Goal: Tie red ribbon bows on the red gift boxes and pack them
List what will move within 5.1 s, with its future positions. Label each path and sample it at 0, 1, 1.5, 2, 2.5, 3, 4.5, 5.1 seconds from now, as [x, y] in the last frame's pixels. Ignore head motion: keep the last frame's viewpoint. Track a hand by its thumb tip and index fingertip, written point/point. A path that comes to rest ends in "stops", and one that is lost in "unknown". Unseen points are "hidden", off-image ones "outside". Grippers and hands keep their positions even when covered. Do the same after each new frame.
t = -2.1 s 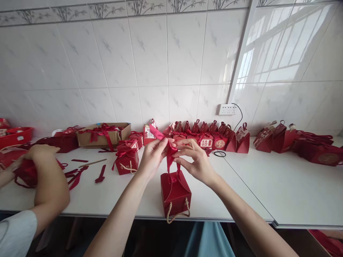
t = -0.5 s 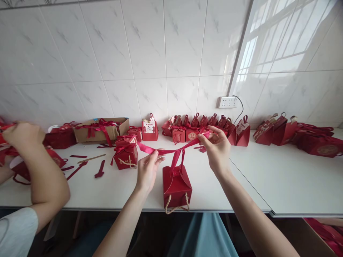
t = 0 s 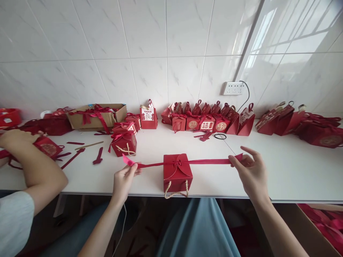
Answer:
red gift box with rope handles: [177, 173] [177, 174] [178, 177] stops
left hand: [139, 165]/[139, 168] [162, 162]/[152, 172] [160, 169]/[158, 172] [163, 168]/[161, 179] [169, 162]/[170, 165] [179, 154]/[181, 155] [178, 163]/[180, 168] [174, 157]/[177, 164]
right hand: [229, 155]/[238, 148] [190, 169]/[197, 173] [194, 168]/[200, 174] [177, 163]/[177, 166] [178, 163]/[181, 159] [179, 164]/[183, 159] [179, 161]/[184, 163] [181, 163]/[180, 167]

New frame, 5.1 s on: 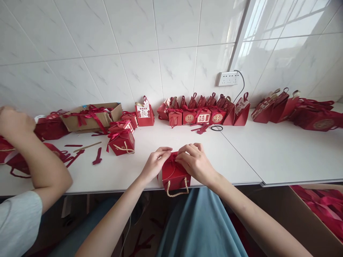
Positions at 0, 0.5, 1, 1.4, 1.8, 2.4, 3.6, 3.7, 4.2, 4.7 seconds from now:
red satin ribbon: [174, 156] [171, 162] [170, 161] [170, 162] [168, 162] [170, 162] [171, 166] [171, 166] [167, 166] [174, 166]
left hand: [170, 151]/[174, 158] [162, 159]/[163, 164] [165, 164]/[164, 169] [165, 164]/[166, 163] [164, 163]/[164, 166] [164, 166]/[162, 169] [160, 168]/[154, 175] [160, 167]/[154, 177] [165, 168]/[158, 176] [164, 171]/[172, 169]
right hand: [177, 157]/[177, 160] [192, 159]/[186, 162] [182, 156]/[184, 161] [171, 165]/[168, 164] [170, 163]/[169, 164] [182, 152]/[188, 159] [187, 162]/[192, 170] [187, 163]/[192, 170] [160, 164]/[162, 162] [169, 152]/[170, 149]

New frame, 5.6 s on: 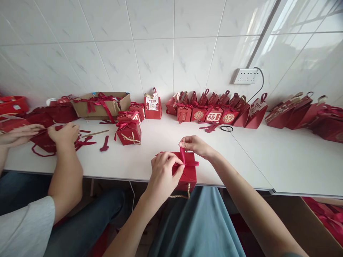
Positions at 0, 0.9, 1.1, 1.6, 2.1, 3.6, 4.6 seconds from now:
left hand: [180, 165]/[181, 166] [183, 171]/[185, 164] [183, 170]/[185, 164] [182, 170]/[184, 164] [183, 171]/[187, 161] [168, 162]/[165, 152] [164, 156]/[170, 153]
right hand: [177, 146]/[182, 148] [164, 157]/[163, 155] [165, 156]/[164, 158] [175, 149]/[175, 144] [172, 150]/[173, 149] [199, 160]/[205, 177] [193, 183]/[201, 174]

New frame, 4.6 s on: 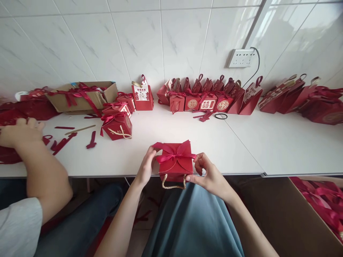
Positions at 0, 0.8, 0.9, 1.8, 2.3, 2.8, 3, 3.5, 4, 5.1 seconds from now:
red gift box with rope handles: [176, 162] [185, 152] [186, 155] [190, 166] [200, 168] [202, 169] [202, 172] [205, 174] [206, 172] [199, 177]
red satin ribbon: [175, 155] [184, 145] [186, 148] [190, 167] [206, 170] [208, 171] [207, 175] [211, 177] [212, 175] [200, 180]
left hand: [156, 150]/[163, 146] [170, 147]/[166, 141] [173, 155]/[168, 152] [172, 162]/[169, 167] [208, 195]/[214, 198] [209, 194]/[215, 198] [208, 197]/[215, 201] [212, 201]/[218, 206] [214, 199]/[219, 203] [193, 194]/[189, 196]
right hand: [187, 176]/[195, 165] [185, 172]/[206, 142] [185, 174]/[206, 141] [196, 186]/[204, 144] [204, 187]/[217, 145] [207, 190]/[219, 146] [208, 193]/[218, 148] [209, 196]/[222, 151] [211, 195]/[224, 150] [205, 202]/[210, 152]

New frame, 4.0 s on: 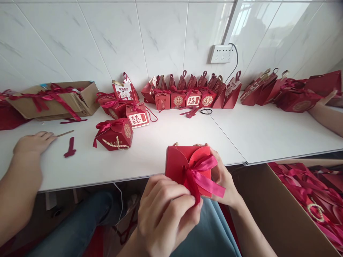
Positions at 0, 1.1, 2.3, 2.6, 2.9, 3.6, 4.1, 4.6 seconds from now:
red gift box with rope handles: [188, 170] [181, 176] [184, 174] [187, 179] [189, 182] stops
red satin ribbon: [193, 172] [182, 179] [189, 175] [194, 181] [196, 184] [199, 188] [198, 187] [199, 185]
left hand: [194, 196]/[197, 201] [172, 194]/[168, 197] [174, 187]/[178, 190] [194, 210]/[199, 215] [197, 213]/[201, 222] [201, 221]/[203, 238] [197, 218]/[201, 232] [201, 218]/[203, 231]
right hand: [195, 192]/[205, 146] [190, 200]/[193, 148] [194, 197]/[202, 148] [197, 195]/[206, 151] [198, 196]/[210, 151] [198, 195]/[211, 149] [197, 196]/[210, 150] [199, 194]/[211, 149]

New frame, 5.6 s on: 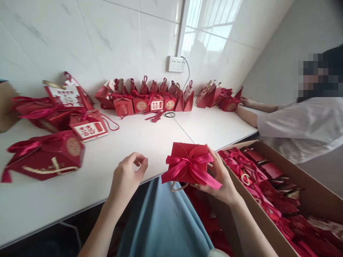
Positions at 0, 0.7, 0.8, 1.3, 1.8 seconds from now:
red gift box with rope handles: [189, 163] [292, 159] [297, 161] [285, 159] [289, 162]
red satin ribbon: [189, 164] [340, 138] outside [333, 139] [305, 160]
left hand: [146, 158]/[144, 162] [171, 166]/[171, 152] stops
right hand: [193, 183]/[206, 145] [327, 179]/[285, 150] [333, 177]/[289, 149] [310, 167]/[275, 148] [276, 170]/[306, 164]

